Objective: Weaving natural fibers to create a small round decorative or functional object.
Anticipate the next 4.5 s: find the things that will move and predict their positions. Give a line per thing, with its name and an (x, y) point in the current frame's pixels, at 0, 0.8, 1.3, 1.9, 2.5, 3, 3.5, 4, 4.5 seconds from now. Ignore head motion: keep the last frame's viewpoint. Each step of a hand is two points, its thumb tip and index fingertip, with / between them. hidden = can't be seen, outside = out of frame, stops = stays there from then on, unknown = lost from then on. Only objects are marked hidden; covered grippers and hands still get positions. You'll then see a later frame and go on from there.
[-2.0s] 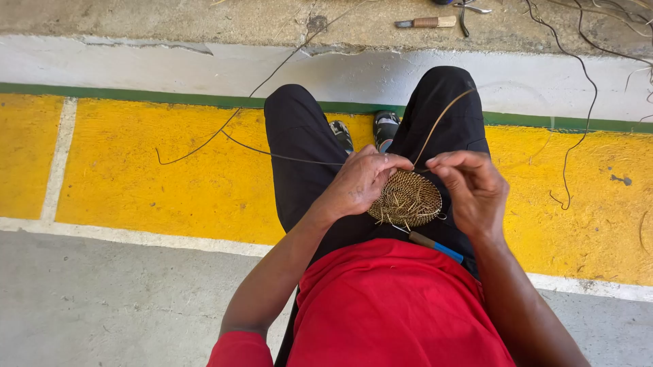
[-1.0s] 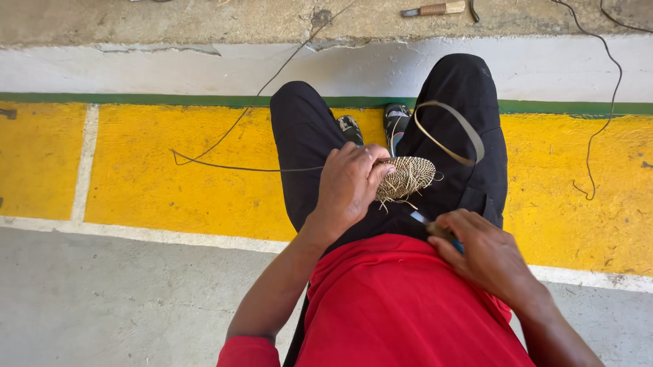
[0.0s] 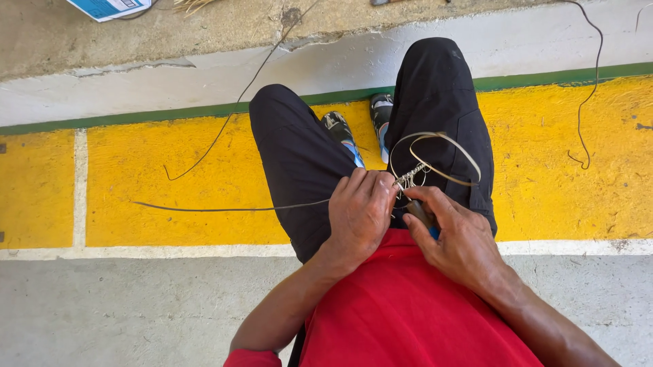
round woven fiber disc: (400, 183) (397, 192) (380, 203) (369, 204) (389, 181) (397, 183) (390, 175) (389, 183) (388, 184)
blue-handled awl: (422, 217) (434, 233) stops
thin tan weaving strand: (449, 140) (448, 141) (432, 147) (447, 138) (425, 109) (431, 198) (504, 85) (438, 98) (485, 101)
left hand: (398, 186)/(391, 181) (386, 192)/(380, 192) (394, 227)/(385, 212) (339, 206)/(337, 207) (383, 163)/(384, 161) (392, 166)/(392, 164) (385, 144)/(394, 143) (381, 155)/(393, 147) (382, 156)/(394, 148)
right hand: (407, 223)/(409, 192) (434, 241)/(444, 232) (406, 224)/(401, 213) (413, 202)/(396, 195) (405, 165)/(412, 145) (405, 126)/(406, 132) (619, 33)/(605, 43) (404, 168)/(408, 161) (405, 162)/(408, 156)

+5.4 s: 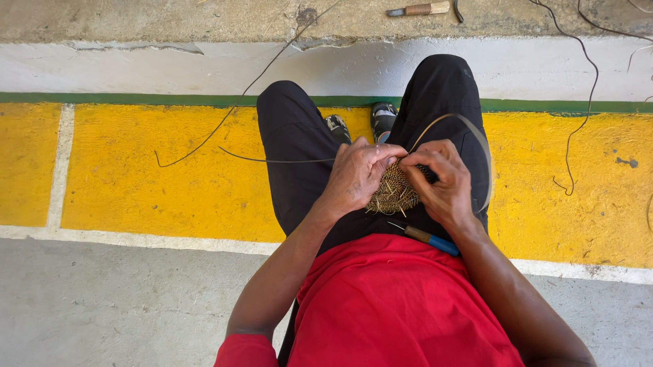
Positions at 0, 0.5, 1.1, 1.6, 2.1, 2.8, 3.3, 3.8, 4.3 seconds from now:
thin tan weaving strand: (477, 133) (404, 254) (422, 175) (490, 159) (430, 96) (438, 53) (485, 121) (494, 109) (419, 210)
right hand: (404, 168)/(406, 160) (404, 152)/(395, 151) (404, 148)/(401, 146) (411, 123)/(402, 119) (383, 63)/(378, 71) (424, 160)/(431, 145) (431, 156)/(435, 151) (430, 156)/(434, 152) (422, 162)/(419, 153)

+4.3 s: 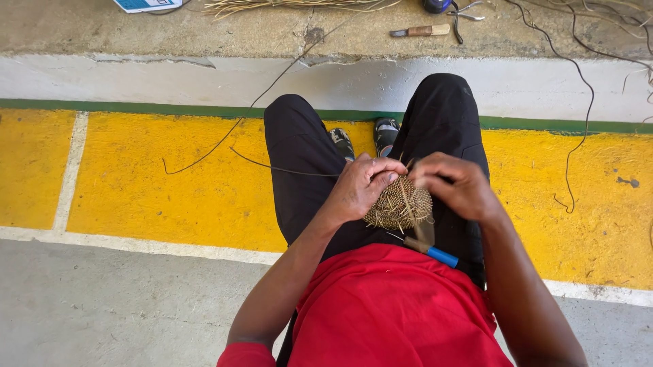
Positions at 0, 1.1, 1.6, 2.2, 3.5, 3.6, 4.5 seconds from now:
round woven fiber disc: (398, 202) (398, 202) (398, 201) (396, 200) (404, 206) (404, 207) (407, 212)
thin tan weaving strand: (416, 224) (399, 135) (419, 134) (449, 133) (409, 292) (405, 296) (432, 106)
left hand: (397, 175)/(403, 168) (395, 178)/(402, 174) (394, 168)/(401, 165) (394, 169)/(403, 165) (399, 185)/(408, 179) stops
right hand: (419, 178)/(417, 170) (400, 42)/(392, 50) unknown

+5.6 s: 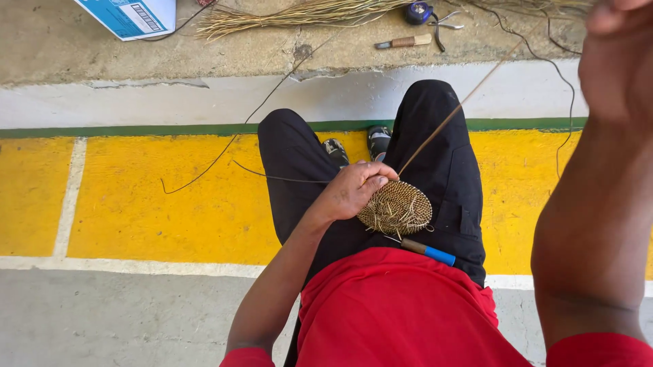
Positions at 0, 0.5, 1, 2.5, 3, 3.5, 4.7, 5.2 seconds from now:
round woven fiber disc: (395, 208) (397, 207) (394, 208) (402, 207) (404, 208) (404, 204) (377, 221) (376, 220)
thin tan weaving strand: (464, 102) (432, 138) (474, 165) (414, 93) (439, 153) (416, 91) (471, 212) (483, 197)
left hand: (386, 178)/(393, 176) (391, 177)/(399, 173) (392, 179)/(401, 174) (392, 184)/(401, 180) (392, 186)/(401, 181) (386, 186)/(398, 181) (363, 236)/(352, 223) (374, 226)/(359, 218)
right hand: (603, 12)/(557, 40) (417, 190)/(418, 183) (406, 191)/(405, 184) (422, 100)/(411, 106) (395, 157)/(403, 164) (396, 121)/(404, 132) (405, 243)/(410, 229) (409, 234)/(413, 223)

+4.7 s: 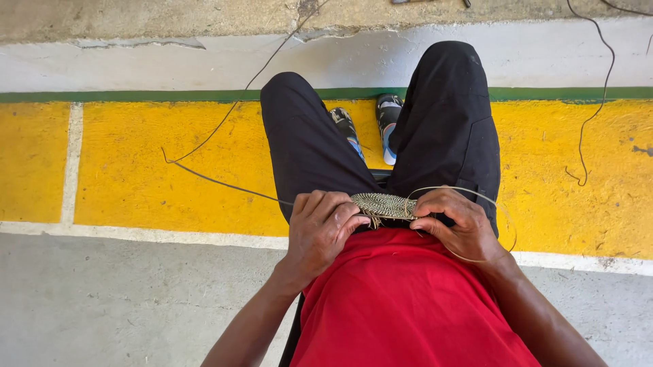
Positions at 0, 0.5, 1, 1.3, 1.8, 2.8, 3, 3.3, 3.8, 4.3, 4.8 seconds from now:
round woven fiber disc: (384, 206) (383, 204) (387, 203) (387, 199) (381, 200) (390, 203) (396, 200) (401, 199) (394, 190) stops
thin tan weaving strand: (488, 199) (502, 183) (486, 160) (471, 128) (476, 121) (467, 125) (464, 105) (486, 139) (493, 120) (461, 36) (468, 95)
left hand: (368, 222)/(357, 208) (381, 211)/(364, 203) (399, 203)/(375, 200) (383, 191)/(371, 183) (362, 184)/(360, 178) (389, 184)/(394, 180) (397, 182)/(402, 178) (401, 178)/(402, 176) (406, 157)/(409, 155) (397, 155)/(406, 151) (398, 159)/(410, 155)
right hand: (413, 228)/(419, 214) (417, 219)/(423, 208) (413, 208)/(418, 200) (413, 194)/(418, 189) (416, 189)/(419, 185) (418, 184)/(418, 167) (413, 158)/(404, 161) (412, 141)/(409, 145) (519, 100)/(515, 105) (433, 159)/(444, 144) (412, 173)/(415, 166)

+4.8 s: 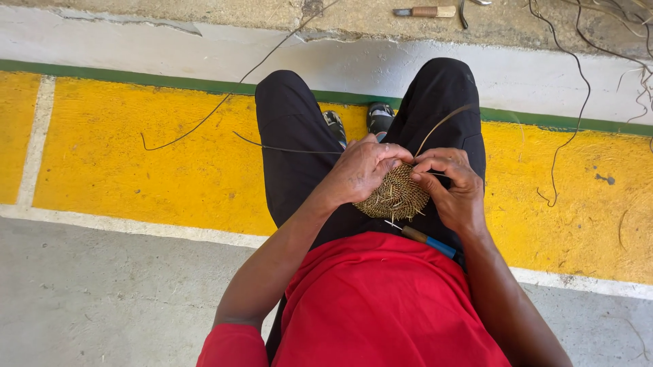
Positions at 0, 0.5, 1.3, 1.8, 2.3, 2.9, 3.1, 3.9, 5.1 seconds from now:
round woven fiber disc: (392, 192) (393, 194) (396, 193) (396, 189) (400, 199) (400, 196) (400, 198) (400, 198) (410, 197)
thin tan weaving strand: (474, 105) (465, 210) (425, 180) (415, 135) (422, 155) (451, 84) (477, 66) (491, 123) (421, 150)
left hand: (401, 161)/(411, 158) (399, 164)/(409, 160) (400, 167)/(410, 162) (400, 164)/(409, 159) (402, 172)/(412, 171) (403, 167)/(409, 164) (405, 169)/(411, 165) (407, 168)/(415, 167) (409, 173)/(416, 170)
right hand: (412, 176)/(416, 169) (413, 179)/(413, 170) (419, 148)/(413, 145) (434, 108)/(422, 102) (414, 112)/(428, 131) (498, 153)/(504, 146) (448, 173)/(459, 162) (421, 180)/(424, 172) (423, 163)/(420, 145)

